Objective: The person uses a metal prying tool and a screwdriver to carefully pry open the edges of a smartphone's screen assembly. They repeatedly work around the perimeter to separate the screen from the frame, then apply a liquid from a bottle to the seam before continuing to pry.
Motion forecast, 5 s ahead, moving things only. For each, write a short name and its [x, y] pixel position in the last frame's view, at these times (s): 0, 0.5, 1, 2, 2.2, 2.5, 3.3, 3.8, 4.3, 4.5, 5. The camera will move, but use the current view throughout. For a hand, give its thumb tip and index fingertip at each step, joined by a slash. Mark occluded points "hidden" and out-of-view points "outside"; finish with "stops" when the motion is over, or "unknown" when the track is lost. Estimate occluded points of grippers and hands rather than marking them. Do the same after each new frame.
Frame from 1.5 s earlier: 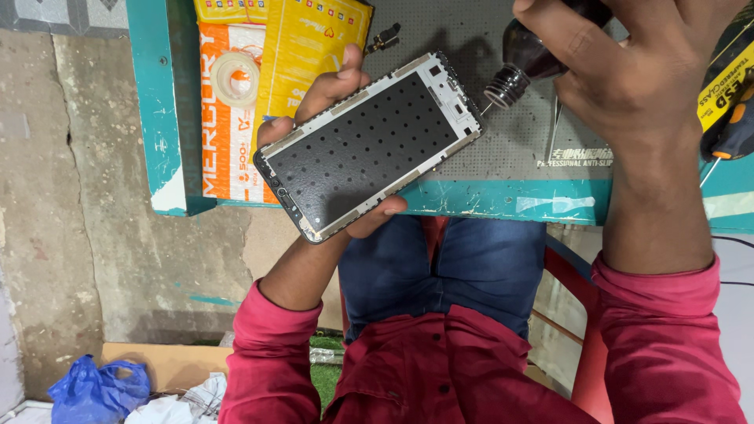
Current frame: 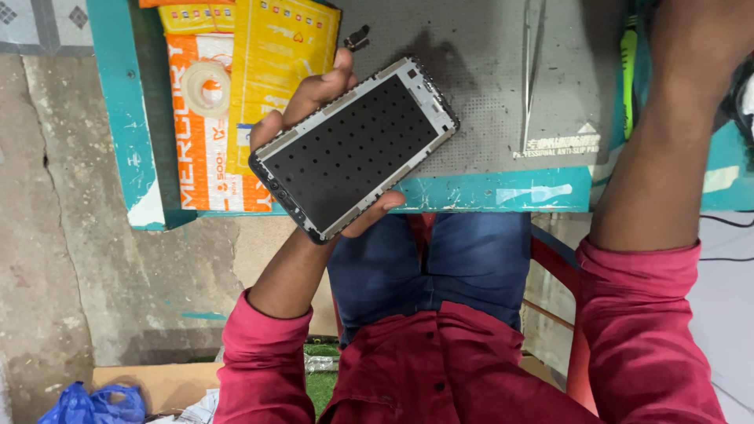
smartphone frame: [353, 150] [345, 156] [295, 167] [435, 136] [429, 142] [430, 141] [443, 128] [462, 123] [457, 126] [466, 125] [455, 125]
metal tweezers: [529, 73] [529, 73] [529, 73] [540, 155] [551, 159] [544, 173] [520, 180] [477, 215] [476, 213] [483, 211] [475, 191]
left hand: [403, 198]/[266, 123] [396, 201]/[238, 115] [365, 193]/[168, 142] [457, 179]/[444, 94] [450, 185]/[432, 105] [448, 187]/[424, 107] [453, 190]/[434, 84] [464, 189]/[469, 106] [464, 184]/[465, 103] [472, 185]/[478, 107] [460, 181]/[461, 100]

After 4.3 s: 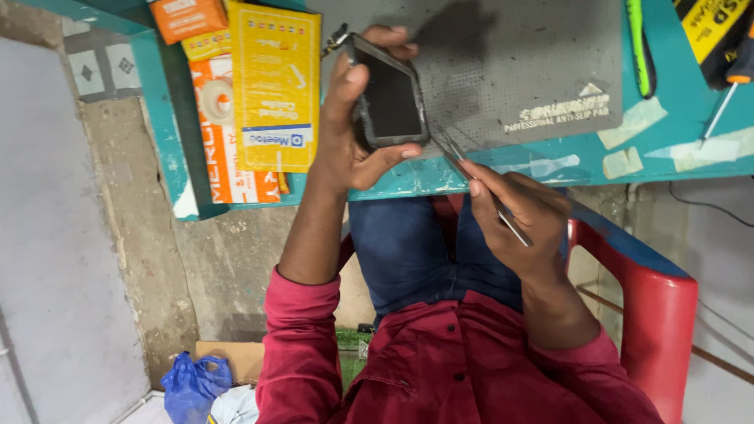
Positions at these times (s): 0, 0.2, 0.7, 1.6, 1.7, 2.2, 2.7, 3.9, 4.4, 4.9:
smartphone frame: [388, 97] [393, 94] [388, 96] [380, 94] [380, 94] [376, 92] [377, 93] [382, 114] [383, 97] [383, 89]
metal tweezers: [484, 190] [489, 187] [477, 167] [471, 151] [481, 167] [472, 141] [465, 129] [501, 160] [472, 162] [486, 165]
left hand: [428, 155]/[363, 73] [434, 155]/[373, 74] [424, 153]/[364, 71] [407, 156]/[340, 68] [407, 158]/[337, 73] [402, 159]/[328, 66] [402, 159]/[332, 66] [390, 170]/[377, 80] [407, 165]/[345, 84] [406, 157]/[337, 68]
right hand: [475, 181]/[472, 157] [482, 178]/[478, 156] [461, 161]/[459, 136] [455, 137]/[452, 115] [464, 157]/[458, 132] [456, 130]/[450, 107] [451, 117]/[448, 92] [483, 150]/[474, 131] [456, 149]/[453, 124] [470, 155]/[465, 129]

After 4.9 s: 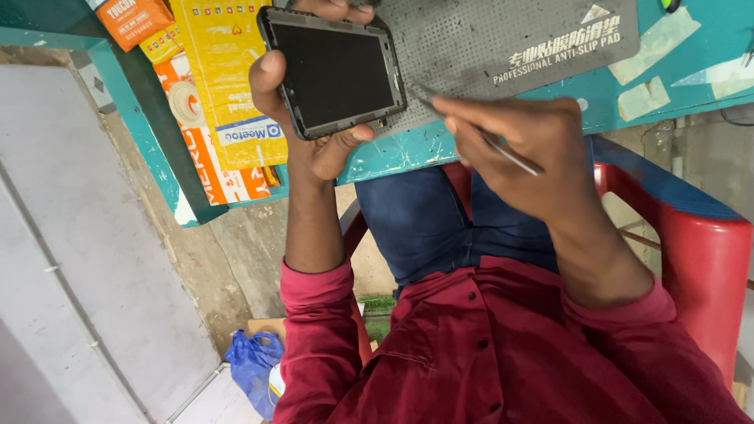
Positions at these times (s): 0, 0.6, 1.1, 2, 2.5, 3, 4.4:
metal tweezers: [477, 131] [468, 107] [473, 103] [454, 79] [459, 70] [466, 66] [476, 58]
right hand: [451, 124]/[440, 97] [440, 99]/[429, 78] [448, 96]/[435, 73] [426, 70]/[418, 39] [427, 61]/[419, 29] [436, 50]/[429, 27] [443, 48]/[428, 34]

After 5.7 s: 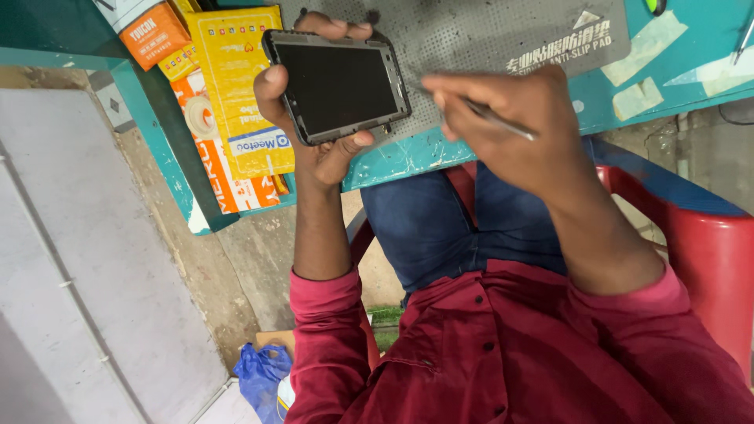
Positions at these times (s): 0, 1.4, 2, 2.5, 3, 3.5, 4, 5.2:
metal tweezers: [471, 106] [484, 100] [498, 100] [503, 103] [494, 103] [490, 99] [463, 103] [484, 113]
left hand: [382, 141]/[276, 67] [379, 142]/[276, 68] [376, 144]/[271, 70] [379, 144]/[277, 72] [375, 145]/[276, 67] [376, 144]/[279, 71] [373, 152]/[279, 75] [378, 156]/[291, 84]
right hand: [441, 95]/[426, 78] [449, 92]/[440, 76] [468, 101]/[450, 91] [469, 101]/[450, 92] [462, 103]/[446, 91] [460, 98]/[441, 88] [438, 104]/[416, 91] [457, 109]/[437, 98]

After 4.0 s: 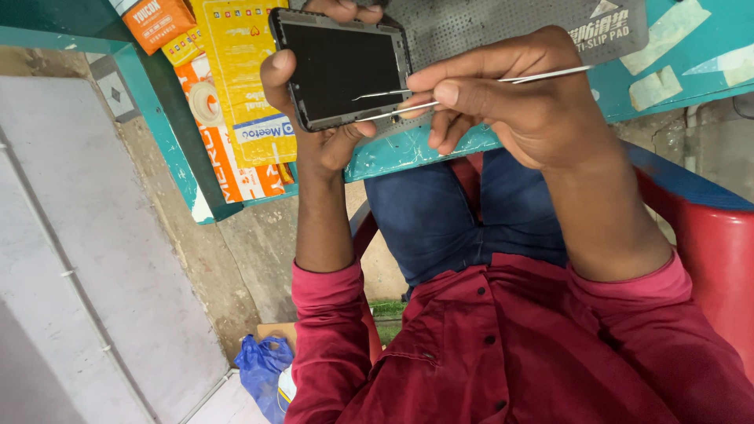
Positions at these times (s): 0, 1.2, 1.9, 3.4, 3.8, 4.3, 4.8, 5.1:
smartphone frame: [342, 68] [348, 73] [356, 95] [347, 91] stops
metal tweezers: [474, 90] [493, 101] [491, 140] [516, 161] [493, 168] [519, 177] [524, 187] [542, 178]
left hand: [380, 140]/[286, 59] [385, 144]/[298, 68] [318, 118]/[364, 41] [389, 153]/[311, 85] [393, 150]/[309, 89] [394, 148]/[306, 86] [392, 142]/[302, 79] [389, 144]/[301, 79]
right hand: [448, 90]/[425, 78] [466, 97]/[446, 86] [464, 126]/[448, 121] [499, 141]/[497, 127] [511, 192]/[488, 164] [496, 166]/[504, 140] [506, 159]/[503, 155] [520, 164]/[527, 144]

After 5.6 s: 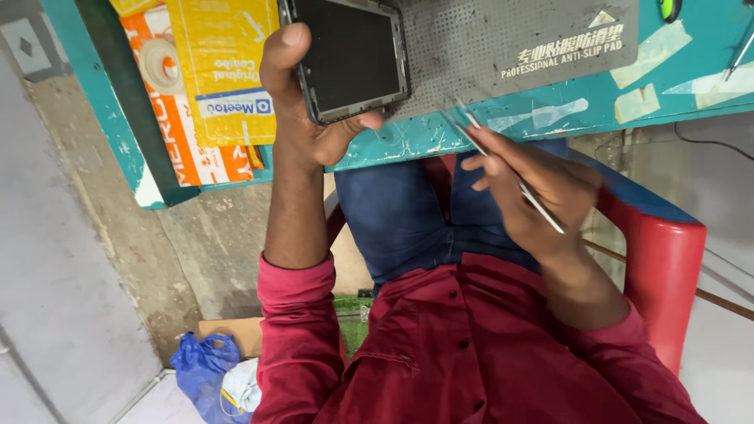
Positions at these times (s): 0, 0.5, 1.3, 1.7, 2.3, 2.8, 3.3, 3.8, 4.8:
smartphone frame: [348, 57] [355, 74] [376, 105] [391, 108] [363, 84] [353, 50] [356, 49] [345, 30] [345, 29]
metal tweezers: [509, 171] [483, 153] [495, 157] [498, 149] [491, 140] [482, 84] [488, 94] [486, 57] [478, 49]
left hand: [386, 132]/[297, 33] [331, 104]/outside [347, 151]/[382, 49] [385, 174]/[409, 37] [341, 114]/[370, 20] [388, 127]/[286, 25] [388, 127]/[289, 23] [371, 111]/outside [371, 105]/outside
right hand: [487, 153]/[484, 126] [463, 147]/[465, 116] [475, 143]/[475, 119] [466, 134]/[468, 110] [457, 126]/[458, 97] [452, 65]/[447, 42] [451, 77]/[449, 58] [454, 45]/[451, 23] [444, 30]/outside

